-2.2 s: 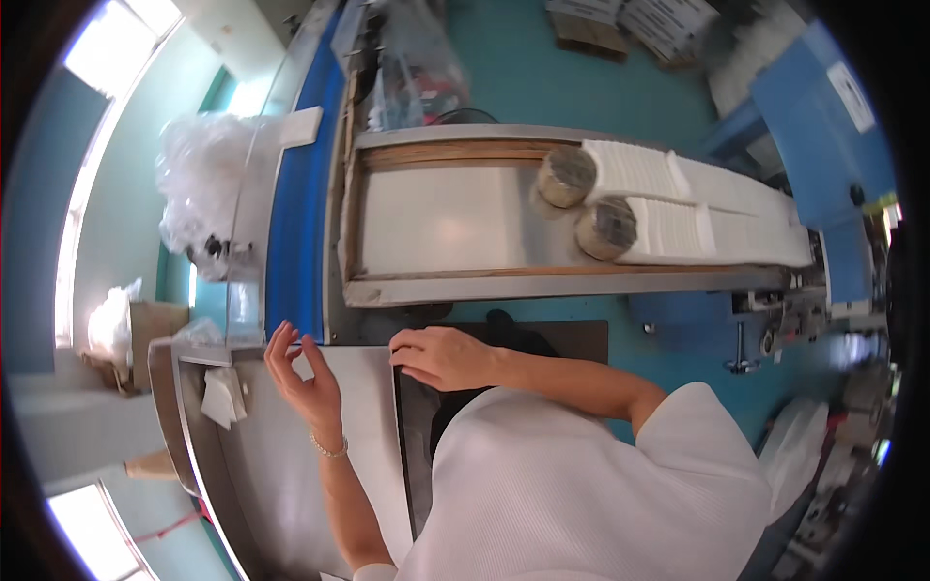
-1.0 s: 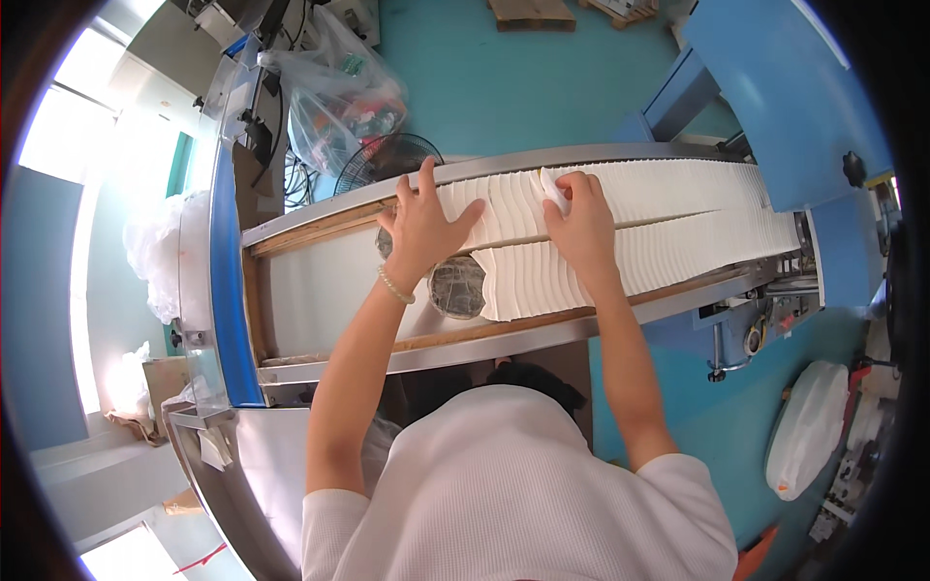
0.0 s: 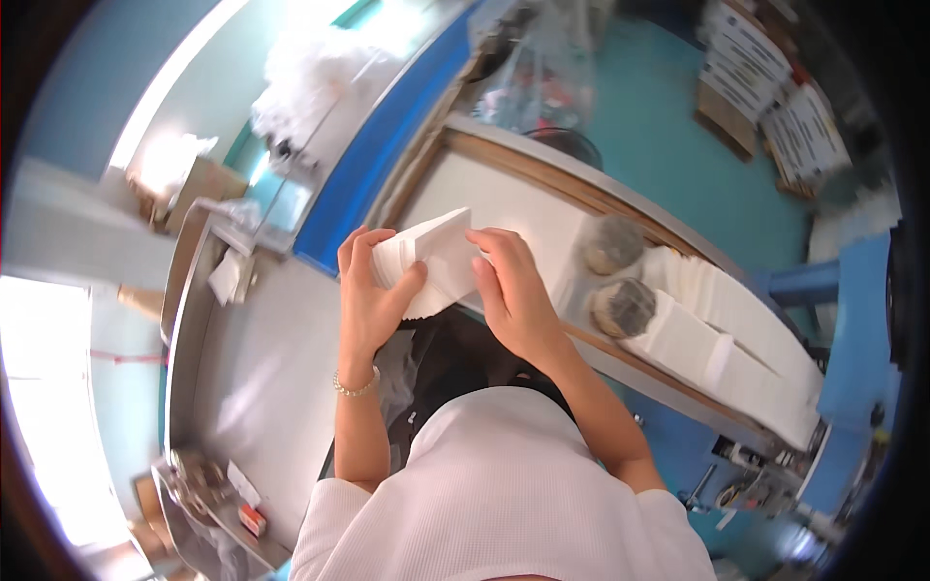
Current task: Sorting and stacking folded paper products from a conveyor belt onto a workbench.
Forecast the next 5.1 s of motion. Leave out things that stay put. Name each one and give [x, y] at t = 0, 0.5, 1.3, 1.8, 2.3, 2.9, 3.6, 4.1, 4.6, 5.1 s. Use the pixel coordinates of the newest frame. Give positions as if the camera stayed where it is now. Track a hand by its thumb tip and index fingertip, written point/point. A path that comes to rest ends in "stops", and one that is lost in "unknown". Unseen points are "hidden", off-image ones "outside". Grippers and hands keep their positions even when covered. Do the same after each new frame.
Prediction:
thick stack of folded white napkins: [429, 261] [293, 318] [292, 315] [290, 315] [291, 317] [293, 314] [301, 308] [293, 311] [298, 307] [290, 308]
left hand: [415, 269]/[391, 238] [289, 326]/[274, 344] [307, 319]/[271, 340] [312, 312]/[275, 337] [310, 316]/[281, 334] [314, 308]/[281, 332] [320, 308]/[290, 327] [316, 308]/[288, 326] [318, 307]/[287, 323] [317, 306]/[294, 316]
right hand: [480, 263]/[473, 239] [312, 290]/[335, 275] [329, 281]/[339, 291] [315, 295]/[330, 291] [312, 297]/[327, 287] [312, 288]/[330, 290] [335, 283]/[340, 285] [327, 295]/[336, 303] [337, 279]/[340, 284] [327, 262]/[339, 267]

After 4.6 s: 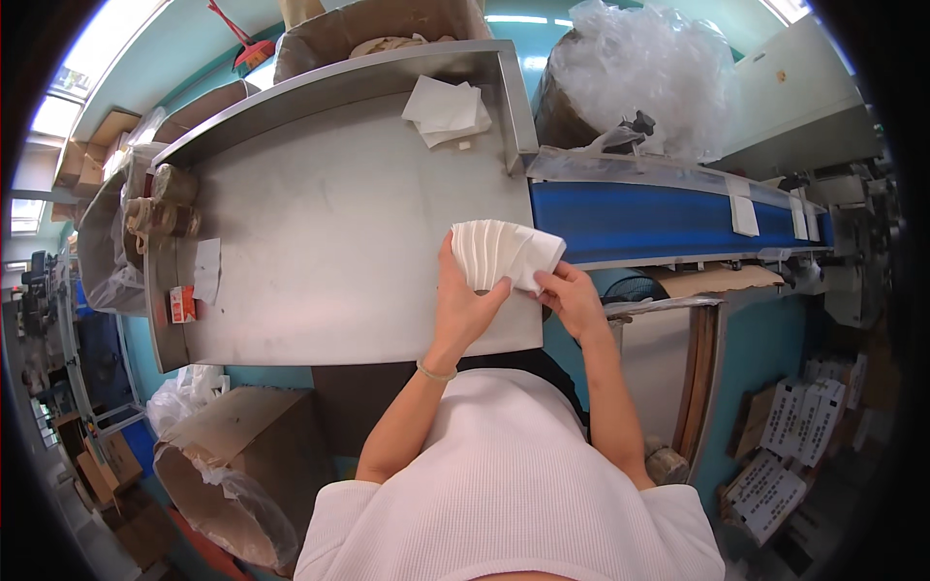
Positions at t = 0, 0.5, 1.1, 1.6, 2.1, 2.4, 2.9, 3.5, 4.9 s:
thick stack of folded white napkins: [498, 254] [500, 255] [506, 261] [500, 257] [476, 232] [506, 223] [487, 252] [482, 253] hidden
left hand: [513, 279]/[455, 232] [513, 277]/[469, 235] [513, 278]/[486, 240] [521, 280]/[492, 238] [473, 250]/[457, 225] [502, 245]/[485, 209] [496, 273]/[470, 238] [508, 279]/[467, 235] [654, 413]/[672, 404]
right hand: [539, 265]/[530, 263] [554, 248]/[545, 251] [527, 261]/[523, 263] [523, 249]/[510, 259] [654, 221]/[674, 218] [535, 239]/[551, 215] [500, 249]/[519, 227] [555, 245]/[547, 244] [581, 433]/[579, 428]

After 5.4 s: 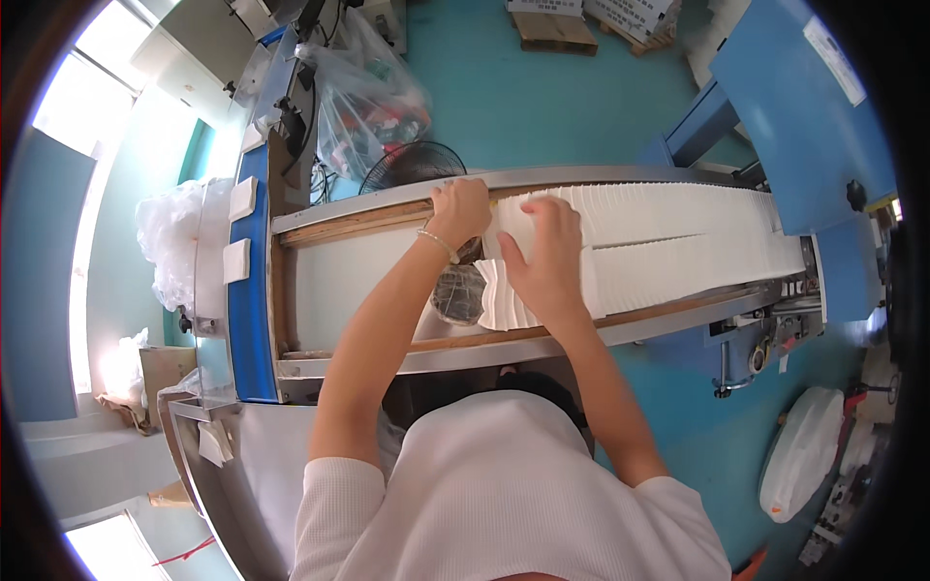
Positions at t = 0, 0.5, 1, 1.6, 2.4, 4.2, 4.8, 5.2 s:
tape-wrapped round weight: [465, 244] [465, 244] [465, 244] [465, 244] [498, 226] stops
napkin bunch with yellow tape: [504, 225] [499, 230] [512, 230] [452, 197] [440, 228] [452, 372] stops
left hand: [473, 206]/[472, 200] [503, 191]/[506, 180] [523, 243]/[511, 198] [439, 194]/[430, 186] [429, 225]/[437, 212] [435, 373]/[444, 346] stops
right hand: [505, 249]/[526, 216] [528, 234]/[538, 193] [552, 228]/[555, 186] [550, 231]/[567, 190] [553, 230]/[556, 214] [491, 401]/[506, 360] [471, 388]/[482, 362] [487, 390]/[496, 375]

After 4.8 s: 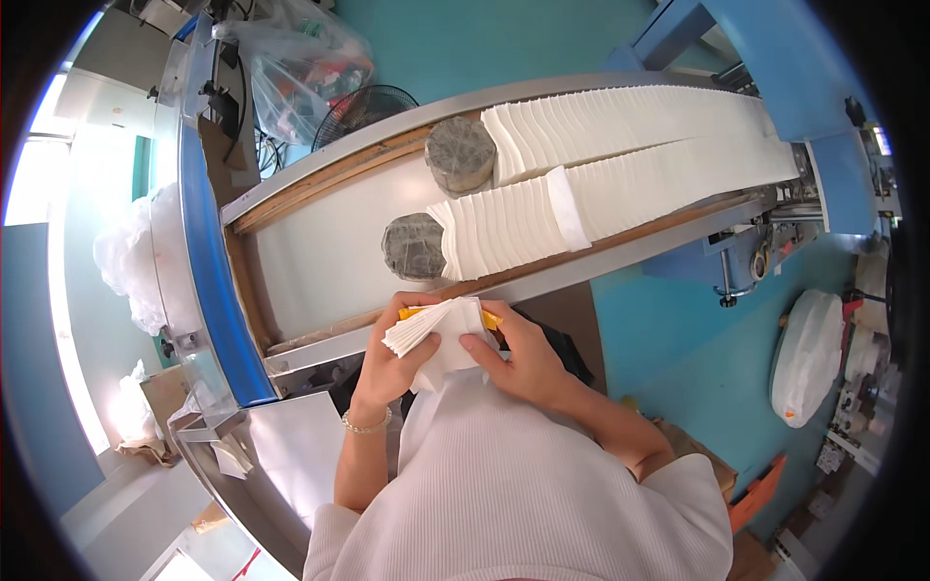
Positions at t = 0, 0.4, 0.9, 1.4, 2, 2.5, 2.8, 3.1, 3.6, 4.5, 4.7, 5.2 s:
napkin bunch with yellow tape: [440, 336] [442, 337] [466, 327] [448, 334] [549, 342] [630, 359] [729, 471] hidden hidden hidden hidden hidden
loose misfolded white napkin: [567, 208] [567, 208] [567, 208] [567, 208] [567, 208] [567, 208] [567, 208] [567, 208] [567, 208] [567, 208] [567, 208] [540, 213]
left hand: [436, 337]/[435, 305] [430, 334]/[430, 307] [467, 340]/[462, 304] [441, 343]/[439, 308] [531, 352]/[539, 294] [594, 346]/[617, 295] [577, 322]/[588, 305] [557, 331]/[572, 319] outside/[659, 579] [509, 276]/[536, 254] [506, 275]/[527, 255] [498, 274]/[515, 258]
right hand: [467, 343]/[473, 311] [485, 342]/[492, 323] [490, 338]/[500, 323] [488, 344]/[500, 303] [540, 348]/[578, 304] [614, 376]/[632, 360] [711, 478]/[719, 481] [661, 492]/[651, 490] [571, 287]/[574, 282] [543, 272]/[569, 242] [536, 268]/[570, 231] [545, 258]/[559, 239]

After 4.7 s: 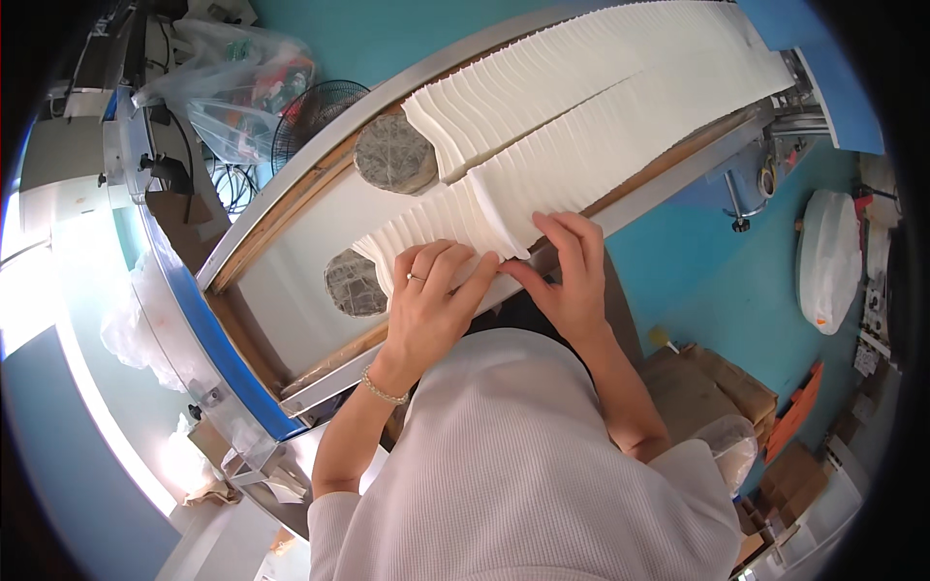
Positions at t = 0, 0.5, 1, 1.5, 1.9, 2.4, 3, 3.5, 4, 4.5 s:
tape-wrapped round weight: [395, 154] [395, 154] [395, 154] [395, 154] [395, 154] [395, 154] [404, 159] [399, 178] [398, 166] [398, 166]
loose misfolded white napkin: [497, 215] [492, 214] [485, 221] [578, 215] [485, 353] [387, 326] [371, 255] [359, 260] [394, 238] [461, 415]
small stack of folded white napkins: hidden hidden hidden hidden hidden hidden [445, 126] [443, 135] [560, 128] [564, 189]
left hand: [477, 281]/[493, 259] [468, 283]/[479, 266] [469, 286]/[478, 265] [475, 280]/[482, 256] [429, 376]/[448, 268] [384, 226]/[353, 173] [367, 177]/[355, 156] [371, 191]/[360, 194] [366, 145]/[372, 161] [508, 298]/[516, 224]
right hand: [510, 264]/[537, 218] [518, 251]/[526, 229] [513, 257]/[516, 227] [593, 254]/[617, 212] [534, 387]/[553, 343] [442, 175]/[460, 138] [449, 157]/[465, 125] [453, 156]/[466, 129] [615, 149]/[573, 117] [596, 212]/[604, 164]

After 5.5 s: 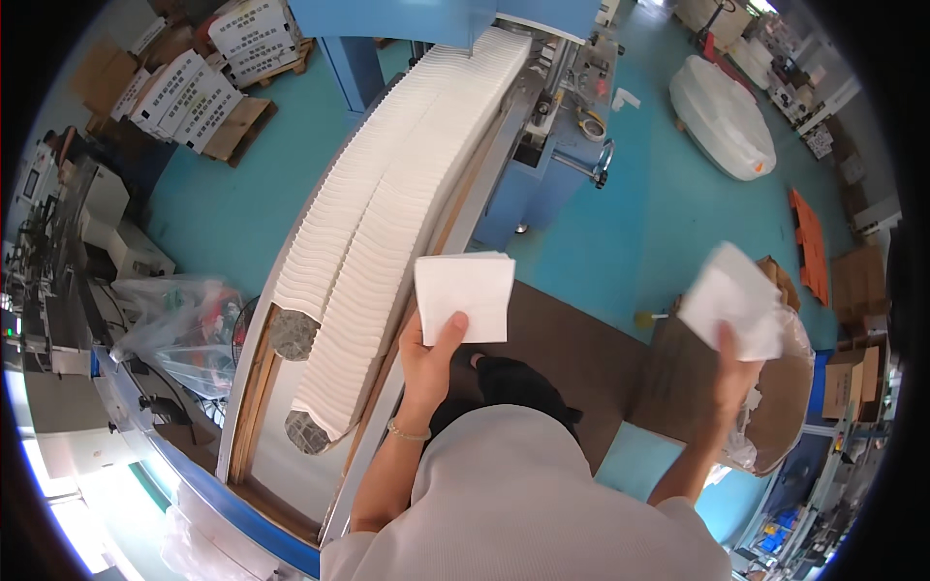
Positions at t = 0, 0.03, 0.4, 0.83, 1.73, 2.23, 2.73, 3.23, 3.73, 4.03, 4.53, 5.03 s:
tape-wrapped round weight: [307, 430] [307, 430] [307, 430] [307, 430] [307, 430] [307, 430] [307, 430] [307, 430] [307, 430] [307, 430] [295, 424] [265, 424]
loose misfolded white napkin: [734, 301] [763, 309] hidden hidden hidden hidden hidden hidden hidden hidden hidden hidden
small stack of folded white napkins: [464, 298] [471, 303] [465, 311] [423, 324] [346, 467] [384, 576] [388, 579] outside hidden hidden hidden hidden
left hand: [458, 314]/[451, 293] [464, 317]/[454, 294] [431, 323]/[459, 302] [391, 348]/[414, 320] [375, 490]/[336, 491] outside/[390, 576] outside outside [622, 575]/[626, 573] [336, 569]/[322, 570] [324, 435]/[292, 429] [333, 426]/[313, 414]
right hand: [723, 325]/[742, 305] [752, 333]/[766, 317] [718, 337]/[712, 342] [455, 314]/[448, 309] [353, 456]/[341, 446] [396, 573]/[371, 566] [369, 580]/[382, 570] outside/[401, 570] [463, 576]/[461, 567] [386, 551]/[377, 543] [367, 435]/[346, 428] [398, 273]/[402, 247]

